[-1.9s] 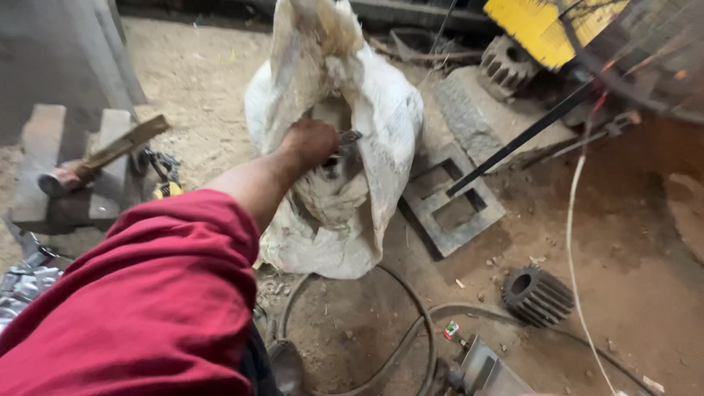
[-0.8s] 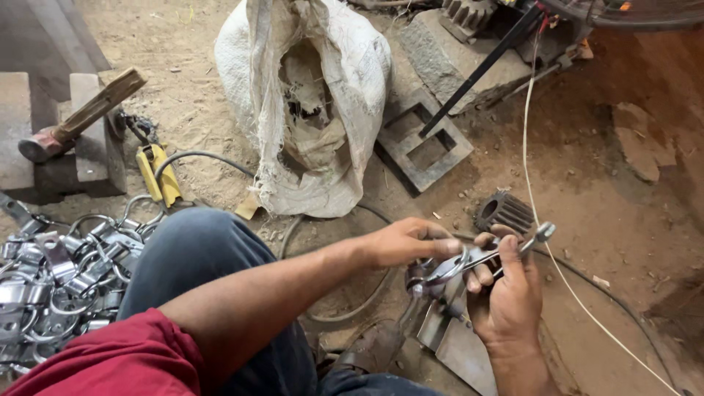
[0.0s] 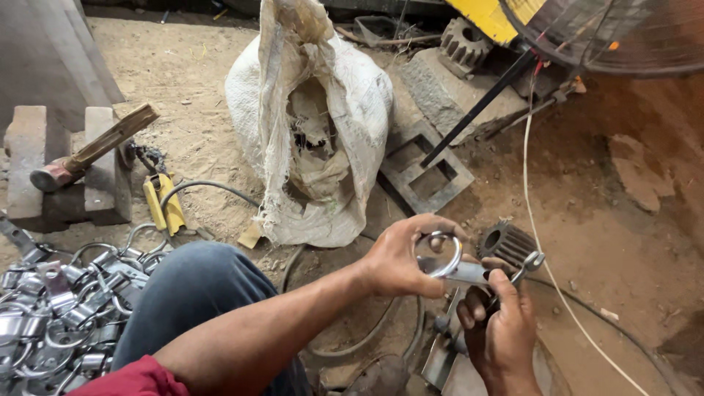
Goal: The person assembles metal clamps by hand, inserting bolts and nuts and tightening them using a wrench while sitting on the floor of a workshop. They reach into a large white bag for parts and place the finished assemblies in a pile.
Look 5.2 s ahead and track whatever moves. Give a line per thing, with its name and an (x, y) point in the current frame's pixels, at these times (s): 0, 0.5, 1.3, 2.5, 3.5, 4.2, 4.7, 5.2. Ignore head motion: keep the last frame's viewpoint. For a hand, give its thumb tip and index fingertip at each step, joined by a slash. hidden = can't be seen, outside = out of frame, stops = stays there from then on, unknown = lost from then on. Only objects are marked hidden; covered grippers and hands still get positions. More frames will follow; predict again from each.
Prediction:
chrome ring clamp with flat bracket: (447, 263) (419, 223) (347, 307) (414, 250) (448, 273) (403, 241) (407, 241) (424, 225)
open-ended steel wrench: (509, 289) (415, 307) (421, 310) (432, 277) (503, 298) (480, 287) (464, 286) (430, 285)
left hand: (442, 286)/(460, 238) (420, 185)/(419, 145) (403, 188)/(409, 187) (403, 202)/(403, 205) (457, 266)/(458, 275) (408, 209)/(417, 236) (412, 210)/(424, 236) (403, 201)/(427, 204)
right hand: (498, 274)/(490, 263) (428, 303)/(418, 299) (414, 291)/(410, 294) (425, 253)/(422, 274) (516, 265)/(478, 275) (488, 253)/(453, 254) (459, 258)/(440, 263) (404, 272)/(408, 275)

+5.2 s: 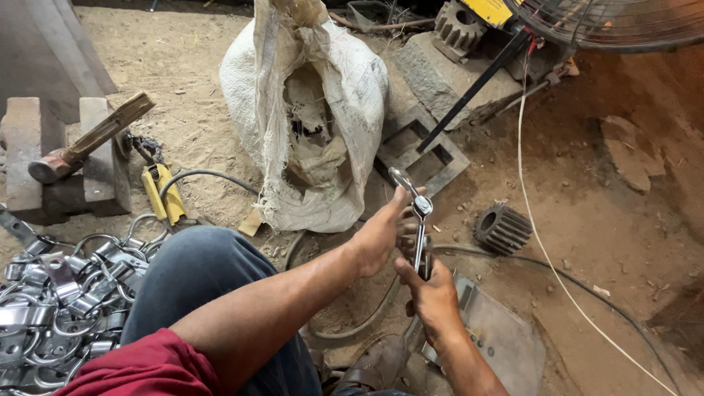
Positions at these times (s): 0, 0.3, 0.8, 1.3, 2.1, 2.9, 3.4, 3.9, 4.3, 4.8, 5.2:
chrome ring clamp with flat bracket: (419, 215) (422, 222) (396, 224) (387, 229) (393, 240) (397, 244) (396, 246) (398, 248) (402, 258) (405, 258) (400, 238)
open-ended steel wrench: (426, 275) (424, 274) (420, 274) (417, 273) (424, 272) (415, 277) (411, 281) (412, 282) (423, 292) (426, 293) (420, 286)
left hand: (397, 190)/(422, 194) (408, 198)/(414, 192) (367, 177)/(407, 212) (369, 174)/(396, 213) (385, 179)/(400, 223) (397, 184)/(409, 231) (406, 186)/(410, 240) (411, 183)/(413, 242) (434, 209)/(419, 260) (436, 214)/(436, 249) (397, 185)/(399, 225)
right hand: (400, 262)/(403, 266) (414, 256)/(402, 259) (393, 266)/(383, 269) (402, 263)/(407, 262) (404, 264)/(410, 257) (409, 266)/(407, 286) (409, 267)/(411, 296) (408, 268)/(415, 297) (413, 286)/(417, 304) (420, 283)/(425, 304) (425, 261)/(407, 290)

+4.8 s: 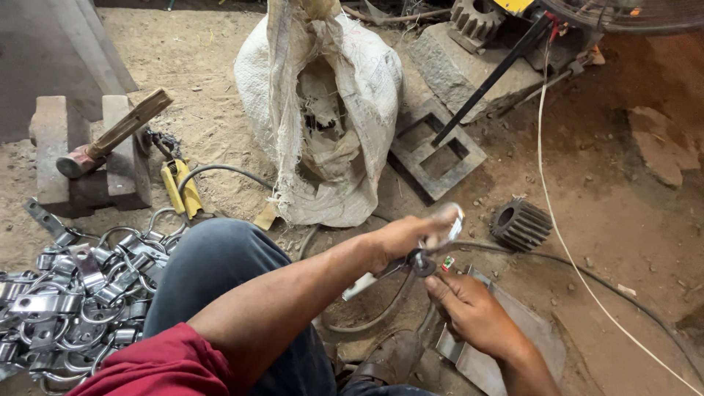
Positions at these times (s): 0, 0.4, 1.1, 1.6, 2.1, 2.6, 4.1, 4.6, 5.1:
chrome ring clamp with flat bracket: (416, 253) (411, 233) (412, 235) (410, 239) (405, 242) (407, 243) (408, 236) stops
open-ended steel wrench: (438, 288) (431, 281) (410, 281) (412, 281) (420, 279) (427, 277) (612, 295) (426, 258) (463, 244)
left hand: (448, 208)/(448, 244) (408, 179)/(410, 219) (414, 183)/(413, 223) (427, 182)/(421, 222) (430, 183)/(419, 228) (428, 190)/(427, 220) (396, 180)/(422, 205) (395, 176)/(422, 203) (394, 178)/(416, 202)
right hand: (431, 278)/(436, 299) (436, 256)/(418, 285) (416, 262)/(397, 285) (415, 261)/(411, 294) (415, 263)/(420, 296) (424, 265)/(430, 297) (560, 283)/(545, 269) (432, 275)/(431, 265) (459, 256)/(455, 264)

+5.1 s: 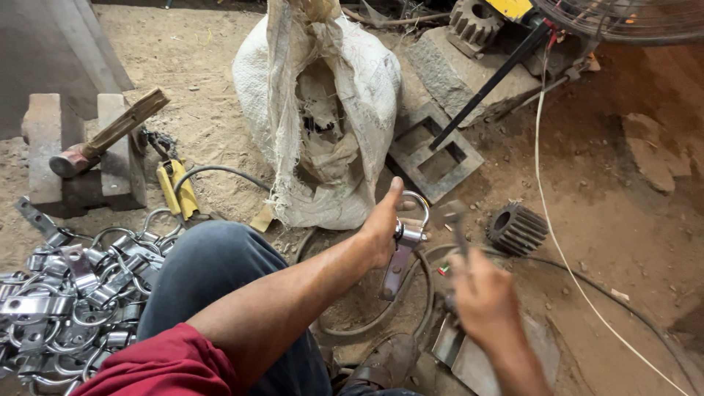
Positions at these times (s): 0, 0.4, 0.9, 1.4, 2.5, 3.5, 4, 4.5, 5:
open-ended steel wrench: (463, 247) (490, 267) (442, 255) (594, 290) (644, 352) (436, 256) (441, 256) (474, 239) (463, 253)
left hand: (394, 181)/(416, 205) (392, 182)/(414, 206) (394, 179)/(415, 202) (393, 182)/(414, 203) (384, 184)/(403, 200) (396, 183)/(417, 205) (399, 185)/(418, 207) (405, 190)/(412, 205) (417, 197)/(423, 217)
right hand: (459, 260)/(455, 268) (475, 272)/(470, 260) (439, 266)/(443, 269) (542, 281)/(529, 267) (600, 313)/(583, 286) (433, 269)/(435, 256) (438, 258)/(438, 251) (472, 248)/(467, 243) (454, 255)/(455, 243)

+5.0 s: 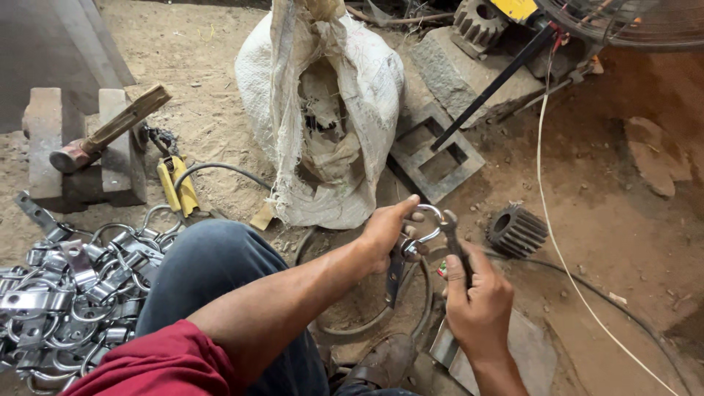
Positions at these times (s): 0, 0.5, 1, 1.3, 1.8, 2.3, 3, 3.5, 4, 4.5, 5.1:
chrome ring clamp with flat bracket: (408, 250) (411, 249) (418, 268) (459, 259) (439, 244) (433, 240) (431, 237) (429, 235) (430, 237) (427, 235) (431, 224)
open-ended steel wrench: (460, 255) (449, 258) (475, 257) (539, 255) (506, 252) (542, 255) (527, 253) (520, 256) (498, 254) (476, 261) (456, 272)
left hand: (414, 197)/(420, 218) (416, 196)/(431, 222) (447, 221)/(455, 243) (459, 272)/(459, 277) (422, 194)/(461, 230) (430, 201)/(455, 222) (433, 214)/(449, 219) (432, 212)/(447, 222) (428, 201)/(447, 225) (424, 199)/(445, 219) (420, 191)/(448, 208)
right hand: (451, 258)/(452, 246) (446, 259)/(445, 250) (462, 251)/(465, 241) (517, 247)/(520, 233) (492, 248)/(495, 235) (539, 247)/(537, 230) (522, 246)/(518, 230) (515, 248)/(513, 232) (501, 247)/(492, 235) (478, 250)/(470, 244) (459, 257)/(450, 256)

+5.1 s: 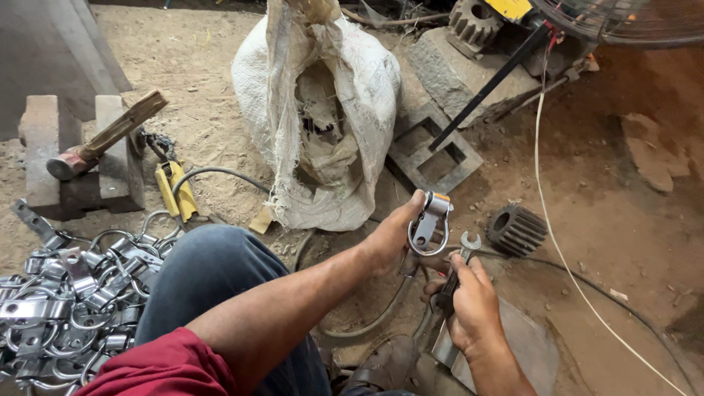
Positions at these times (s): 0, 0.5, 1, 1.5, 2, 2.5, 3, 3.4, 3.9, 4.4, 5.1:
chrome ring clamp with flat bracket: (429, 225) (444, 235) (437, 251) (437, 246) (445, 251) (424, 238) (427, 231) (429, 225) (450, 235) (438, 241) (446, 250)
open-ended steel wrench: (455, 273) (499, 269) (487, 275) (455, 289) (492, 272) (491, 263) (461, 272) (459, 274) (501, 267) (492, 272) (498, 266)
left hand: (418, 192)/(446, 208) (433, 210)/(450, 237) (435, 214)/(446, 256) (443, 229)/(450, 249) (445, 239)/(443, 259) (410, 193)/(441, 226) (409, 190)/(445, 215) (410, 188)/(449, 207) (433, 210)/(452, 231) (442, 228)/(455, 245) (441, 223)/(454, 252)
right hand: (458, 257)/(449, 257) (510, 250)/(497, 249) (495, 250)/(483, 242) (472, 251)/(448, 260) (490, 248)/(490, 240) (485, 248)/(484, 239) (455, 255)/(454, 251) (455, 256)/(455, 252) (524, 245)/(502, 241) (498, 249)/(489, 243) (490, 245)/(492, 237)

